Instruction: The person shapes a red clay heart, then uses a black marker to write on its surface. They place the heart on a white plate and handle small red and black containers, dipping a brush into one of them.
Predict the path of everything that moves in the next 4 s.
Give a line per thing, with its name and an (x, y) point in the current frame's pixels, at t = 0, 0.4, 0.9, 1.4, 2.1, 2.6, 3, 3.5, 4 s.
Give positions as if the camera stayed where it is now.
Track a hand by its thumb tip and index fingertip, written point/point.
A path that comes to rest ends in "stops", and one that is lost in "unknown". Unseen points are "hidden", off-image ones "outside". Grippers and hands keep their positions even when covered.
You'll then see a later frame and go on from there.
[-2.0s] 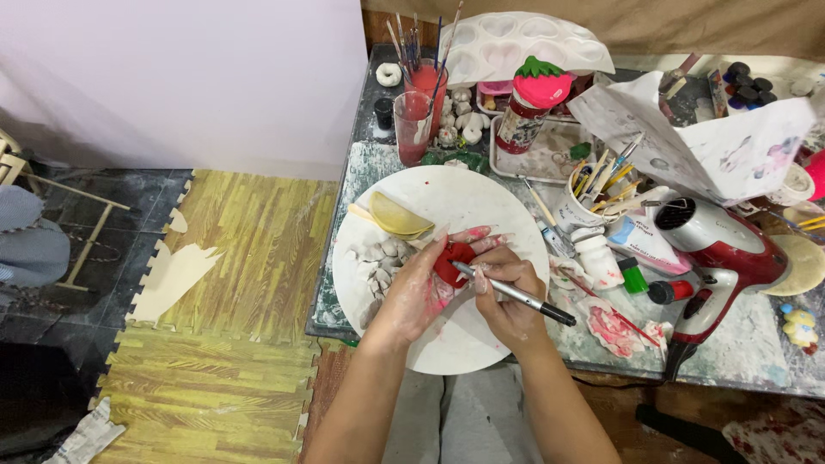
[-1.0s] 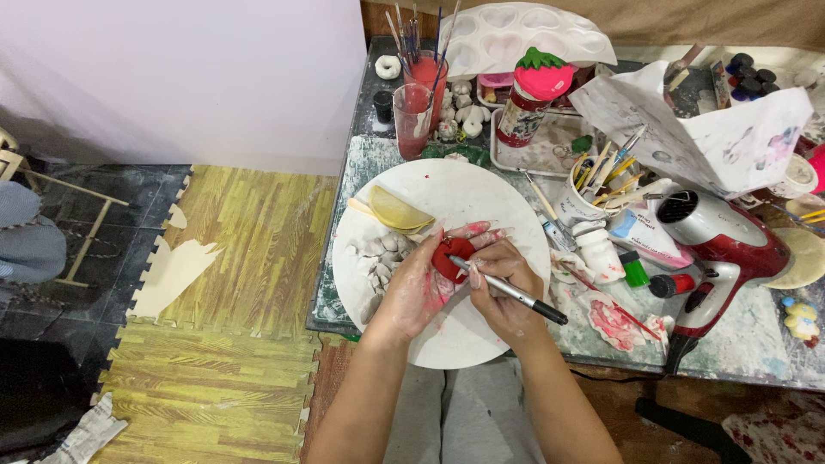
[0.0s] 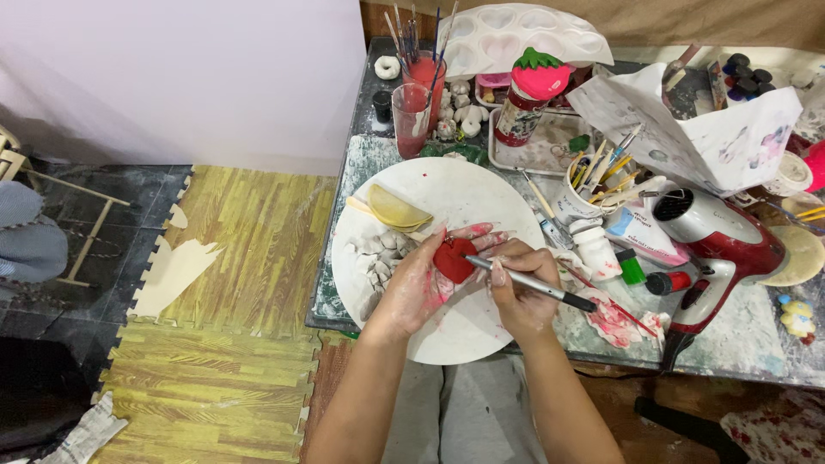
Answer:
gray and black marker: (530, 282) (516, 288) (512, 288) (714, 245) (703, 136) (791, 254) (541, 285) (517, 295) (538, 285)
paint-stained white paper: (670, 131) (670, 131) (670, 131) (670, 131) (635, 86) (648, 103) stops
right hand: (493, 268)/(510, 266) (479, 271)/(496, 271) (476, 273)/(491, 272) (681, 208)/(707, 221) (673, 132)/(698, 124) (819, 224)/(768, 213) (501, 269)/(506, 266) (477, 277)/(492, 275) (499, 266)/(510, 267)

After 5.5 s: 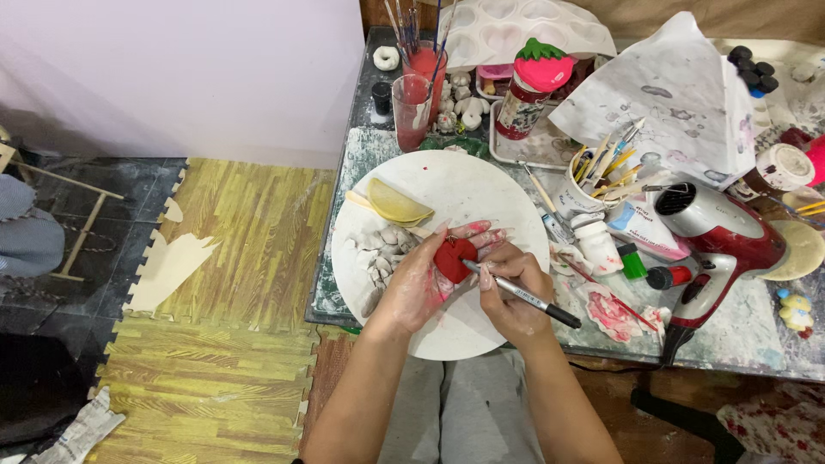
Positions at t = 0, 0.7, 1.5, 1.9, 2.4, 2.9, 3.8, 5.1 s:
right hand: (481, 271)/(497, 271) (482, 272)/(499, 272) (473, 275)/(489, 271) (477, 274)/(492, 273) (475, 271)/(490, 268) (476, 273)/(491, 270) (467, 273)/(480, 268) (485, 275)/(502, 275)

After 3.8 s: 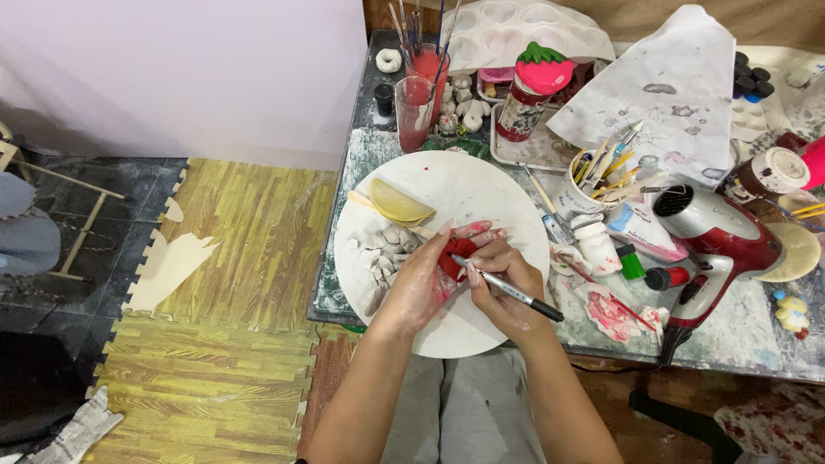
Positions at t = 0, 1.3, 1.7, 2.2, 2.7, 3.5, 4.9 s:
gray and black marker: (508, 287) (531, 288) (526, 290) (526, 289) (533, 286) (517, 293) (516, 291)
right hand: (468, 272)/(481, 267) (486, 274)/(502, 274) (485, 273)/(502, 273) (484, 271)/(500, 274) (492, 268)/(506, 269) (474, 279)/(488, 277) (476, 275)/(490, 272)

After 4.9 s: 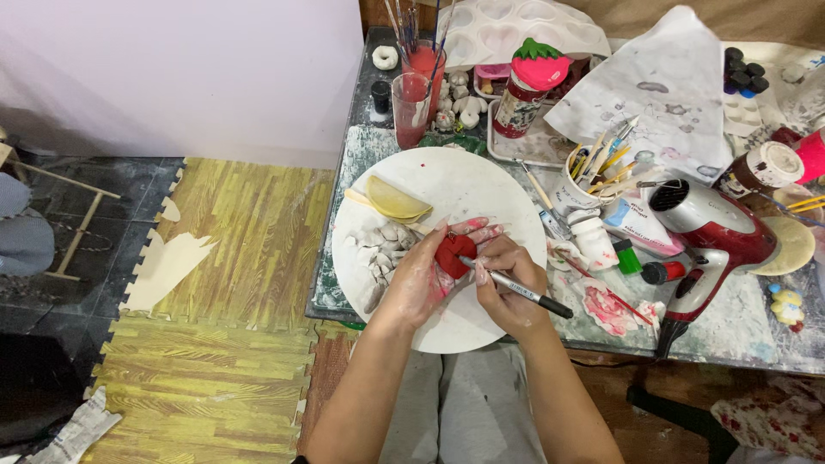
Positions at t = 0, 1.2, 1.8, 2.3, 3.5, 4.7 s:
right hand: (476, 270)/(490, 267) (488, 260)/(501, 267) (484, 264)/(499, 264) (488, 259)/(504, 258) (481, 265)/(494, 266) (490, 266)/(505, 265)

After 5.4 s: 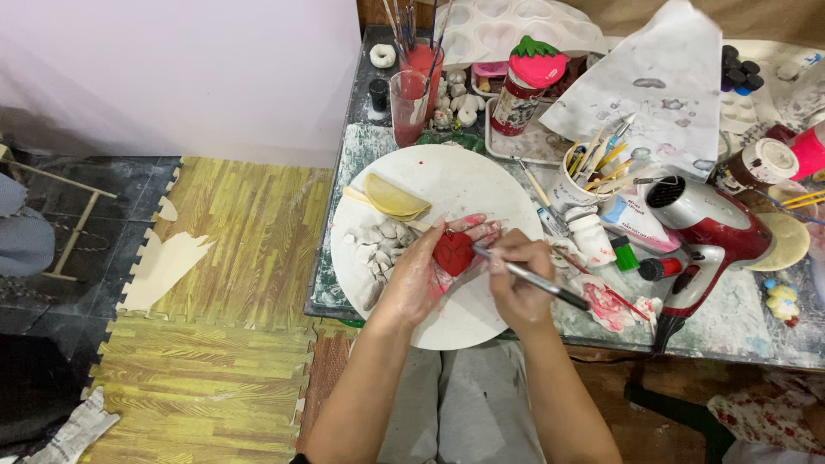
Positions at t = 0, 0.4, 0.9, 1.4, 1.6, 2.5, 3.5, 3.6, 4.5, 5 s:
gray and black marker: (531, 276) (507, 280) (514, 281) (501, 280) (507, 283) (507, 282) (520, 277) (511, 278) (506, 276) (540, 276)
right hand: (492, 256)/(508, 258) (467, 263)/(483, 261) (476, 264)/(491, 264) (464, 266)/(477, 261) (467, 269)/(480, 263) (467, 269)/(481, 264) (477, 262)/(491, 260) (473, 264)/(486, 262) (470, 263)/(481, 259) (496, 257)/(511, 260)

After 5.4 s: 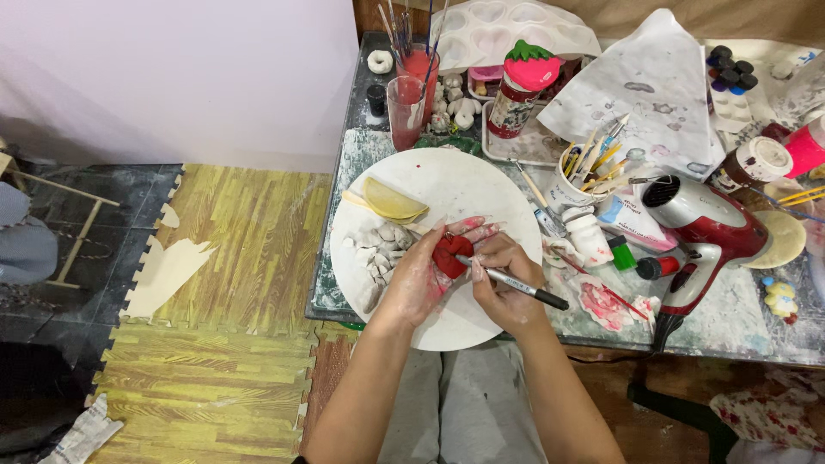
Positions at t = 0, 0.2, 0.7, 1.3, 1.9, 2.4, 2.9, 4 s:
gray and black marker: (512, 281) (531, 275) (537, 266) (534, 260) (512, 284) (520, 280) stops
right hand: (475, 266)/(489, 265) (491, 259)/(505, 259) (497, 255)/(513, 250) (499, 254)/(510, 250) (476, 269)/(493, 268) (485, 261)/(501, 262) stops

